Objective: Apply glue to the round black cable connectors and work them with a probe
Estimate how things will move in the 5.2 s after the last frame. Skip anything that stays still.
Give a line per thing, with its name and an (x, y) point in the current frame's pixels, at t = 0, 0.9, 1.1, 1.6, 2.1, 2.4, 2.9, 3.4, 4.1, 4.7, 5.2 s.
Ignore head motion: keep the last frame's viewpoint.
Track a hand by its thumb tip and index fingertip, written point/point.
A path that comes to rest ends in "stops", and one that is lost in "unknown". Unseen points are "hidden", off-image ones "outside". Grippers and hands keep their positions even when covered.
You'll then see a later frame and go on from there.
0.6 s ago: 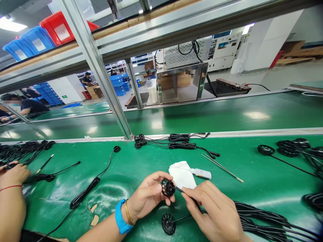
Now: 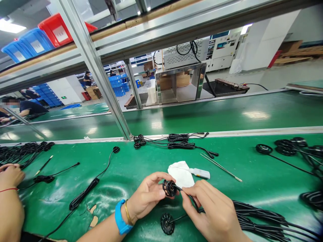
black cable with round connector: (170, 188) (170, 188) (169, 185) (169, 185) (168, 184) (168, 184) (168, 180) (169, 182) (167, 179) (170, 181) (169, 182)
left hand: (167, 194)/(171, 181) (169, 194)/(173, 178) (168, 194)/(171, 177) (168, 194)/(170, 177) (168, 194)/(170, 176) (169, 195)/(170, 179) (168, 189)/(169, 174) (169, 189)/(171, 177) (168, 184)/(168, 170) (171, 187)/(170, 173) (170, 184)/(172, 171)
right hand: (186, 191)/(186, 199) (183, 195)/(177, 188) (180, 196)/(172, 186) (181, 196)/(173, 185) (181, 195)/(173, 184) (179, 197)/(173, 185) (178, 195)/(173, 184) (178, 198)/(172, 184) (183, 190)/(181, 191) (185, 190)/(187, 200) (183, 190)/(180, 196)

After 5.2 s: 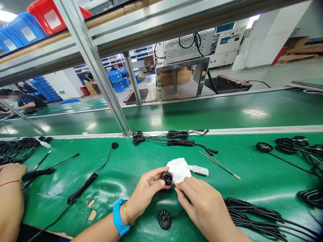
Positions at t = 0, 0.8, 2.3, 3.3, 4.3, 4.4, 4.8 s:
black cable with round connector: (167, 178) (165, 179) (167, 180) (166, 179) (165, 183) (166, 185) (167, 185)
left hand: (168, 181)/(171, 168) (169, 182)/(169, 169) (171, 187)/(172, 171) (171, 187)/(169, 170) (172, 190)/(167, 178) (171, 191)/(169, 178) (170, 191)/(173, 179)
right hand: (181, 187)/(178, 193) (176, 188)/(174, 191) (177, 188)/(178, 196) (177, 188)/(178, 196) (174, 191)/(175, 197) stops

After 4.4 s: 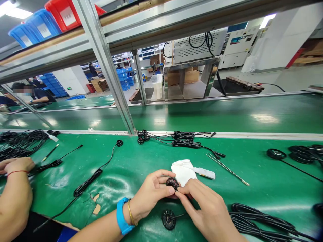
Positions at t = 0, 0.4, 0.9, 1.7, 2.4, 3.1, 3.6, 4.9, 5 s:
black cable with round connector: (172, 185) (174, 185) (171, 184) (168, 178) (167, 175) (167, 175) (167, 176) (170, 182) (170, 182)
small white glue bottle: (205, 173) (205, 173) (207, 173) (212, 162) (216, 167) (209, 181) (216, 164) (208, 173) (208, 173)
left hand: (178, 191)/(176, 178) (177, 191)/(180, 179) (175, 188)/(176, 180) (173, 183)/(173, 173) (172, 179)/(168, 170) (172, 180)/(169, 171) (172, 179)/(170, 171) (177, 188)/(175, 178) (177, 189)/(175, 178)
right hand: (181, 192)/(181, 196) (182, 193)/(182, 197) (201, 170)/(201, 167) (203, 162)/(203, 160) (207, 163)/(203, 165) (198, 180)/(198, 178) (206, 163)/(206, 161) (182, 192)/(180, 193) (183, 192)/(180, 194)

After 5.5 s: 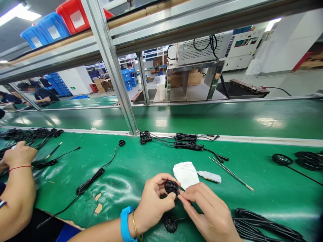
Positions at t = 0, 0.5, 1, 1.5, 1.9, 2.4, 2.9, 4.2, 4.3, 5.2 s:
black cable with round connector: (172, 188) (173, 186) (170, 180) (169, 183) (170, 185) (171, 187) (168, 181) (167, 180) (167, 180) (170, 183)
metal tweezers probe: (231, 173) (231, 173) (226, 168) (217, 168) (193, 193) (191, 184) (188, 183) (185, 189) (185, 189) (194, 182)
left hand: (176, 197)/(177, 184) (179, 196)/(177, 176) (177, 186)/(175, 175) (178, 190)/(174, 179) (179, 191)/(177, 183) (179, 194)/(181, 187) (177, 186)/(174, 178) (176, 186)/(173, 177) (176, 187)/(173, 178) (180, 191)/(178, 182)
right hand: (185, 196)/(183, 202) (185, 194)/(188, 201) (216, 168)/(217, 168) (205, 172)/(206, 171) (187, 191)/(180, 188) (185, 185)/(182, 185) (194, 184)/(183, 175) (192, 192)/(182, 183) (193, 191)/(183, 183) (188, 186)/(188, 182)

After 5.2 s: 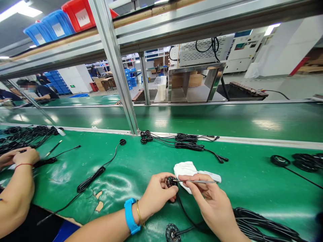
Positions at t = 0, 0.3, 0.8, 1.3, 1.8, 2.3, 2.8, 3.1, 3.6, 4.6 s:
metal tweezers probe: (196, 181) (192, 181) (194, 181) (194, 180) (193, 185) (192, 188) (194, 180) (218, 168) (236, 170) (236, 170)
left hand: (181, 189)/(179, 181) (180, 191)/(181, 185) (180, 191)/(181, 183) (180, 191)/(181, 183) (179, 192)/(182, 186) (176, 194)/(182, 188) (178, 190)/(180, 183) (179, 190)/(178, 177) (178, 186)/(176, 173) (178, 188)/(181, 179)
right hand: (190, 184)/(189, 181) (186, 184)/(184, 181) (188, 184)/(187, 181) (188, 184)/(187, 180) (187, 186)/(183, 183) (186, 187)/(180, 187) (189, 182)/(183, 182) (212, 170)/(209, 165) (196, 178)/(197, 179) (189, 193)/(183, 191)

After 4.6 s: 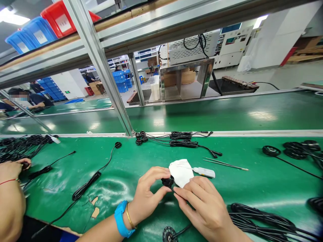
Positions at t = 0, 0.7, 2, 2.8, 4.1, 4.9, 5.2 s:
black cable with round connector: (168, 181) (167, 182) (168, 183) (164, 177) (153, 219) stops
black cable with round connector: (139, 142) (139, 142) (139, 142) (139, 142) (142, 150) (147, 153) (159, 173)
left hand: (171, 188)/(173, 178) (168, 189)/(174, 184) (169, 190)/(172, 184) (169, 184)/(171, 175) (145, 152)/(143, 148) (147, 157)/(148, 149) (156, 180)/(161, 169)
right hand: (181, 192)/(174, 190) (180, 195)/(173, 194) (179, 196)/(174, 197) (178, 191)/(176, 189) (182, 138)/(182, 137) (214, 156)/(206, 143) unknown

